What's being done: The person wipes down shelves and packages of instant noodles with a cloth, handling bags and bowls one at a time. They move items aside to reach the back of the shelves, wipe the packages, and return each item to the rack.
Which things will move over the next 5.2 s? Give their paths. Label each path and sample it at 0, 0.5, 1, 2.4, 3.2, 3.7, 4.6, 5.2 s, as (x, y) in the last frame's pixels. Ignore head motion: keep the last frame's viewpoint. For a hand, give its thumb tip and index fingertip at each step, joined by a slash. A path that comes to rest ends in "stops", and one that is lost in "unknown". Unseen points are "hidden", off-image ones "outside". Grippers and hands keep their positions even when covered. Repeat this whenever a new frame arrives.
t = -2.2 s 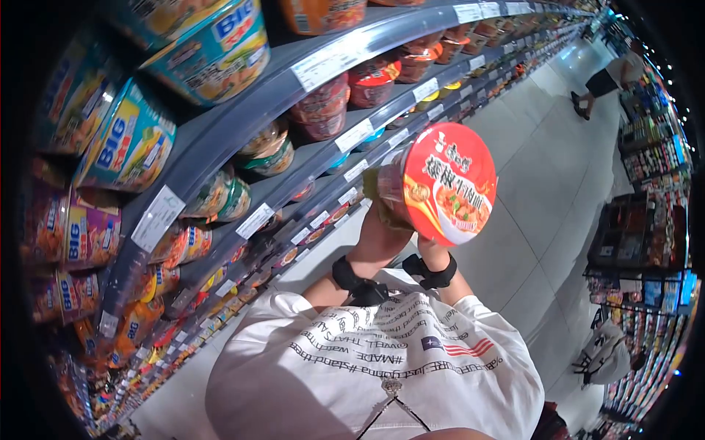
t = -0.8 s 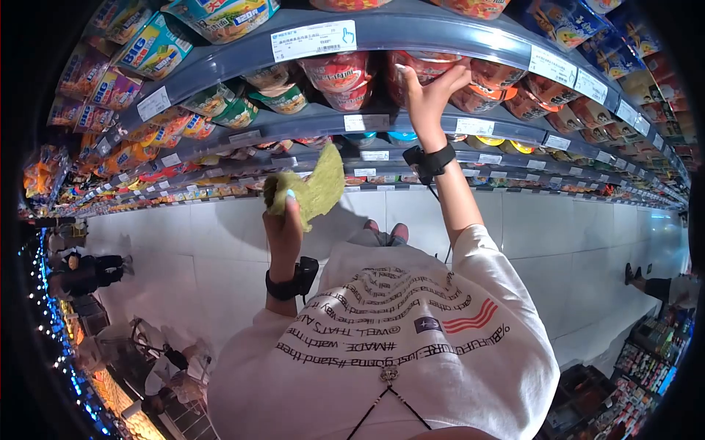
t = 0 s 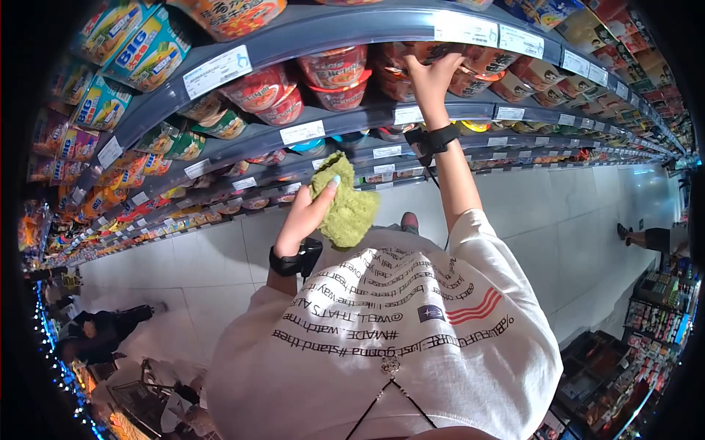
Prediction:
green cloth: (345, 203) (383, 174) (394, 125) (481, 105) (472, 116) (548, 113) (523, 113) (562, 128)
left hand: (334, 182)/(339, 180) (391, 169)/(382, 144) (405, 118)/(378, 86) (474, 107)/(463, 63) (479, 106)/(470, 89) (548, 114)/(533, 73) (528, 104)/(512, 79) (564, 124)/(550, 93)
right hand: (404, 55)/(446, 45) (445, 79)/(474, 71) (441, 87)/(441, 78) (522, 91)/(524, 71) (506, 93)/(501, 82) (573, 105)/(570, 86) (549, 92)/(533, 82) (587, 114)/(579, 102)

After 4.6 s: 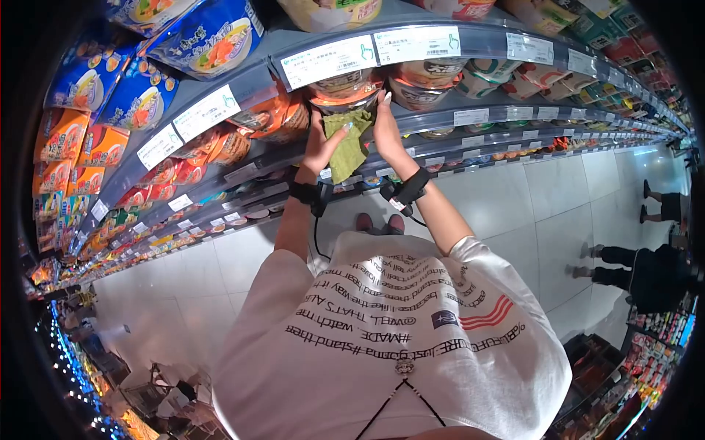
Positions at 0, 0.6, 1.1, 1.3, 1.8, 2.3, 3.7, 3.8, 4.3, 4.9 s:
green cloth: (347, 141) (414, 144) (404, 142) (406, 147) (416, 136) (419, 110) (483, 112) (481, 109) (482, 120) (492, 102)
white and teal noodle bowl stack: (485, 78) (485, 78) (485, 78) (485, 78) (485, 78) (485, 78) (477, 66) (473, 64) (477, 66) (496, 62)
left hand: (349, 128)/(330, 100) (417, 138)/(388, 98) (418, 118)/(397, 82) (424, 118)/(401, 77) (421, 126)/(389, 84) (410, 110)/(395, 65) (484, 110)/(457, 77) (482, 100)/(458, 68) (488, 108)/(466, 76) (498, 91)/(480, 66)
right hand: (384, 97)/(377, 87) (473, 108)/(469, 89) (447, 82)/(469, 65) (444, 85)/(465, 69) (472, 90)/(456, 75) (463, 80)/(473, 61) (518, 90)/(502, 77) (512, 80)/(493, 71) (509, 84)/(507, 76) (536, 84)/(527, 66)

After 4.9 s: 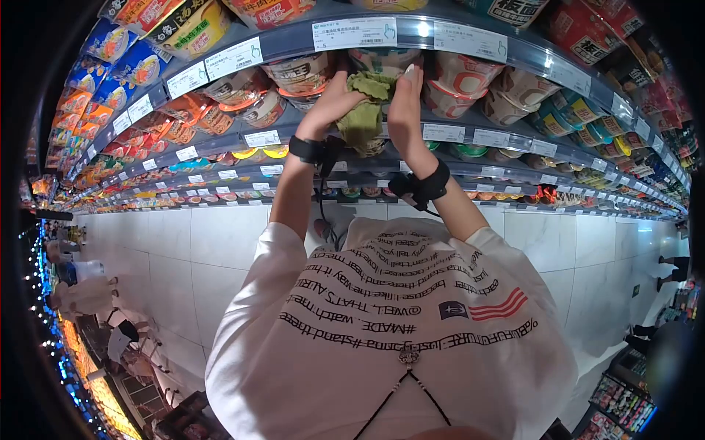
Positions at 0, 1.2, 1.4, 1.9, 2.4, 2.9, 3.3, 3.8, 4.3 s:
green cloth: (365, 108) (440, 113) (439, 159) (454, 135) (439, 125) (464, 108) (449, 143) (448, 136) (449, 135)
white and teal noodle bowl stack: (383, 65) (385, 85) stops
left hand: (367, 95)/(357, 70) (442, 108)/(430, 65) (429, 154)/(430, 105) (453, 134)/(430, 92) (443, 119)/(431, 84) (457, 110)/(449, 69) (444, 141)/(429, 94) (447, 132)/(424, 94) (451, 132)/(431, 92)
right hand: (403, 80)/(409, 63) (482, 97)/(492, 83) (516, 135)/(512, 116) (487, 118)/(479, 105) (467, 103)/(469, 96) (510, 91)/(510, 69) (514, 123)/(499, 107) (494, 120)/(487, 105) (480, 120)/(477, 105)

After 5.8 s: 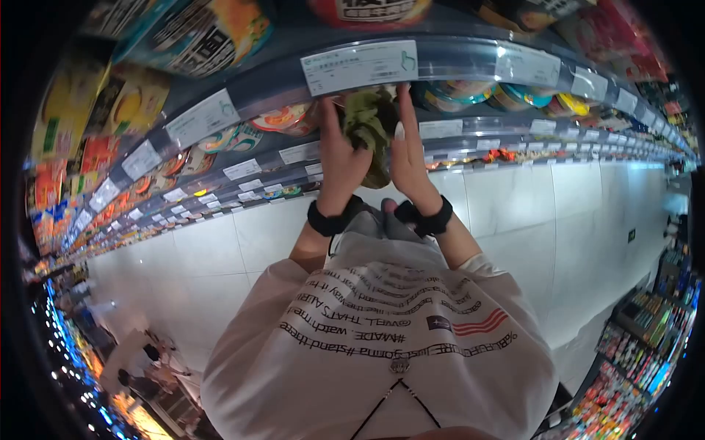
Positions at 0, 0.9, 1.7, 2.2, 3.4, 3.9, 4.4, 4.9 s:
green cloth: (370, 130) (455, 138) (507, 166) (530, 114) (532, 151) (581, 123) (557, 131) (555, 165)
yellow noodle bowl stack: hidden (574, 103) (574, 103) (574, 103) (574, 103) (580, 96) (558, 93) (555, 99)
left hand: (368, 135)/(331, 92) (449, 135)/(423, 89) (501, 165)/(505, 122) (539, 111)/(523, 72) (532, 148)/(528, 114) (584, 119)/(580, 87) (558, 121)/(545, 86) (557, 150)/(554, 127)
right hand: (396, 132)/(409, 90) (523, 122)/(514, 94) (575, 154)/(578, 127) (577, 101)/(564, 78) (585, 141)/(582, 125) (604, 115)/(606, 98) (594, 118)/(583, 102) (598, 149)/(586, 138)

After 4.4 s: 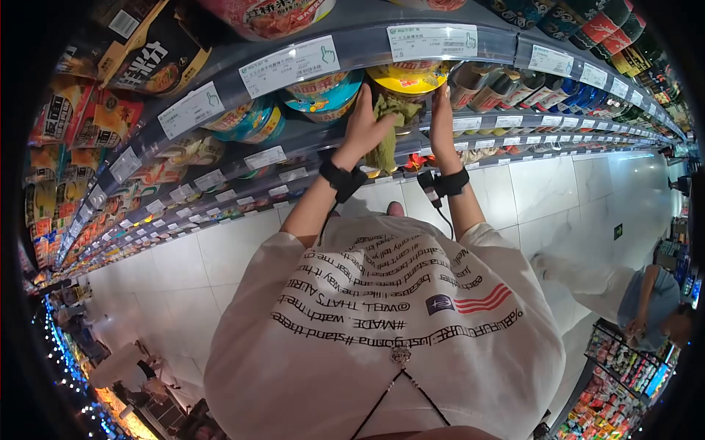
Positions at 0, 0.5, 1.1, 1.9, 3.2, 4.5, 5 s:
green cloth: (392, 126) (372, 171) (369, 192) (386, 172) (334, 191) (332, 233) (329, 198)
gold-lidded noodle bowl with red and black label: hidden hidden (344, 138) (344, 138) (351, 148) (341, 180) (342, 157)
left hand: (392, 113)/(364, 76) (370, 153)/(365, 125) (377, 171)/(376, 162) (395, 151)/(377, 126) (341, 170)/(317, 146) (327, 209)/(321, 189) (328, 172)/(322, 158)
right hand: (447, 91)/(439, 76) (479, 134)/(464, 123) (419, 153)/(423, 144) (417, 145)/(426, 120) (357, 168)/(378, 138) (376, 173)/(358, 173) (369, 150)/(356, 142)

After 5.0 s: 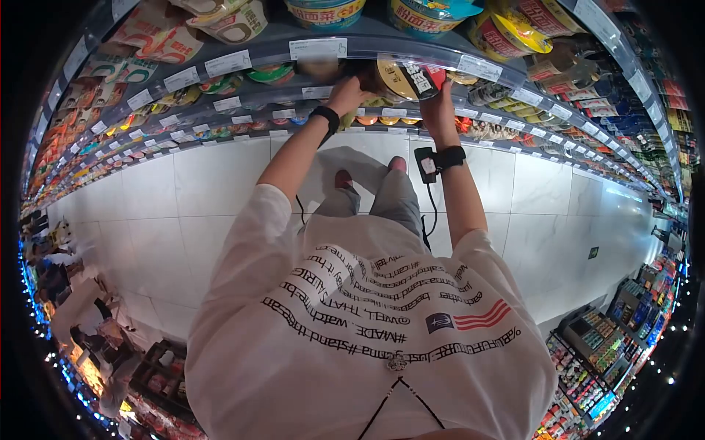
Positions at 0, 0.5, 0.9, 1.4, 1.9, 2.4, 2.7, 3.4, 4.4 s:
green cloth: (373, 121) (376, 85) (387, 121) (409, 119) (399, 108) (339, 92) (335, 81) (336, 104) (274, 90)
gold-lidded noodle bowl with red and black label: (408, 79) (400, 69) (399, 65) (393, 62) (400, 61) (369, 63) stops
left hand: (374, 94)/(370, 78) (389, 85)/(371, 59) (408, 94)/(383, 63) (410, 101)/(385, 67) (398, 87)/(370, 62) (330, 92)/(312, 82) (327, 79)/(303, 63) (325, 87)/(305, 73) (257, 83)/(239, 76)
right hand: (444, 81)/(426, 69) (441, 56)/(433, 49) (440, 56)/(424, 56) (444, 60)/(426, 56) (428, 67)/(414, 68) (382, 86)/(382, 71) (339, 70)/(342, 51) (350, 78)/(342, 59) (294, 75)/(294, 58)

